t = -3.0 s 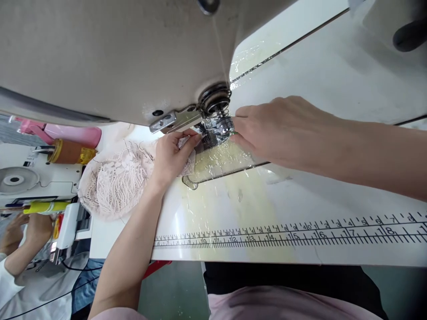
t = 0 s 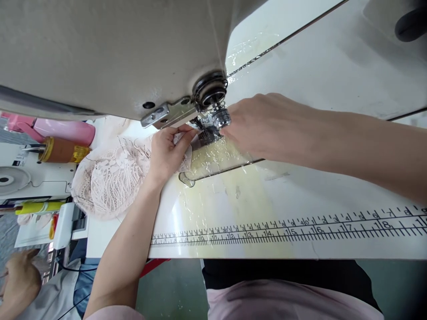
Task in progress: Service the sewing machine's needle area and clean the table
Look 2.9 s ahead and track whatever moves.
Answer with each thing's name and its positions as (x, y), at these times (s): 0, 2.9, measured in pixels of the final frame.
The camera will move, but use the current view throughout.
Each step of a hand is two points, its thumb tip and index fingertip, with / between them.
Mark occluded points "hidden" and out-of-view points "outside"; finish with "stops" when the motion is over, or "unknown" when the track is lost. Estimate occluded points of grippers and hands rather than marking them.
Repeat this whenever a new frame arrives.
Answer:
right hand: (252, 131)/(241, 139) (239, 130)/(240, 139)

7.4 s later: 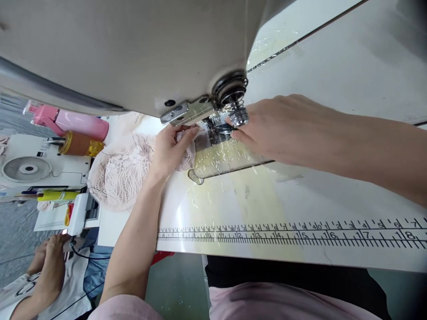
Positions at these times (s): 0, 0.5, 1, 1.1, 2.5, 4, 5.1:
pale pink lace fabric piece: (188, 151) (183, 151) (186, 150) (186, 150) (155, 255) outside outside
green-handled thread snips: hidden (235, 122) (223, 134) (222, 136) (265, 122) stops
left hand: (196, 130)/(198, 130) (190, 127)/(187, 139) (201, 139)/(198, 139) (201, 138)/(199, 139) (135, 253)/(142, 216) outside outside
right hand: (230, 133)/(254, 144) (248, 123)/(274, 127) (237, 139)/(234, 139) (241, 139)/(235, 139) (199, 230)/(207, 177) outside unknown

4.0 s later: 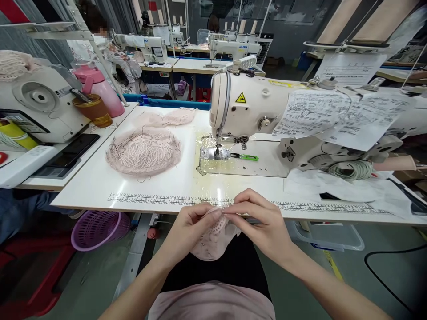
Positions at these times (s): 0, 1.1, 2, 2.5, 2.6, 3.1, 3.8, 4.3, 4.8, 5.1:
pale pink lace fabric piece: (215, 235) (207, 231) (215, 231) (222, 224) (223, 224) (224, 224) (223, 223) (223, 230) stops
left hand: (224, 213)/(226, 223) (223, 212)/(219, 218) (230, 215)/(228, 218) (214, 220)/(223, 227) (213, 220)/(222, 226) (214, 223)/(223, 230) (216, 222)/(224, 228) (215, 221)/(223, 228) stops

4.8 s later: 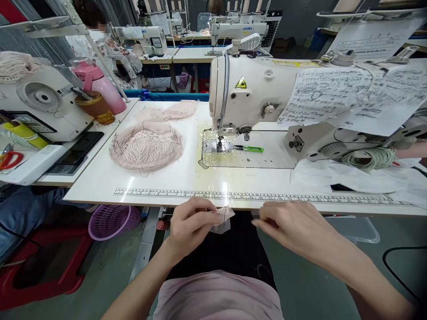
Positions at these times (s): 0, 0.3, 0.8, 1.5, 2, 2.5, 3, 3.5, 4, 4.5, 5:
pale pink lace fabric piece: (222, 220) (222, 222) (212, 239) (212, 233) (210, 233) (211, 230) (209, 227) (207, 224) (211, 224) stops
left hand: (211, 212)/(220, 221) (212, 214)/(220, 221) (222, 215)/(218, 203) (222, 210)/(220, 220) (222, 212)/(224, 220) (219, 208)/(220, 217) (219, 210)/(218, 220) (214, 203)/(215, 214) (219, 208)/(221, 215) (220, 209)/(219, 221) (220, 211)/(220, 220)
right hand: (257, 209)/(268, 224) (235, 215)/(227, 205) (229, 214)/(226, 212) (233, 212)/(227, 210) (229, 212)/(223, 213) (232, 209)/(237, 220) (230, 210)/(227, 208) (244, 209)/(246, 217) (233, 206)/(227, 205) (233, 208)/(230, 209) (236, 207)/(233, 210)

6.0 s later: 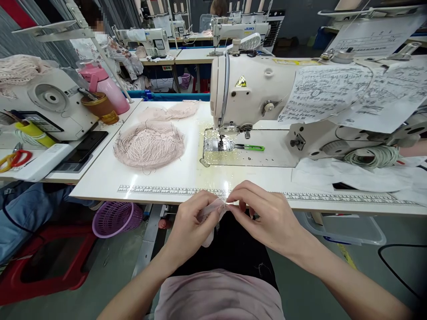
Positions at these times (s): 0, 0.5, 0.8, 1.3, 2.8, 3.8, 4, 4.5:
pale pink lace fabric piece: (211, 218) (212, 214) (212, 213) (209, 219) (205, 219) (216, 217) (216, 217) (146, 178)
left hand: (219, 207)/(222, 213) (219, 208)/(222, 214) (219, 209)/(222, 215) (216, 204)/(219, 209) (213, 204)/(215, 210) (205, 212)/(214, 220) (205, 213)/(214, 221) (149, 149)/(149, 149)
right hand: (232, 203)/(230, 204) (231, 204)/(229, 204) (231, 203)/(229, 204) (238, 201)/(237, 206) (227, 212)/(219, 194) (232, 208)/(228, 218) (231, 207)/(227, 216) (251, 189)/(242, 193)

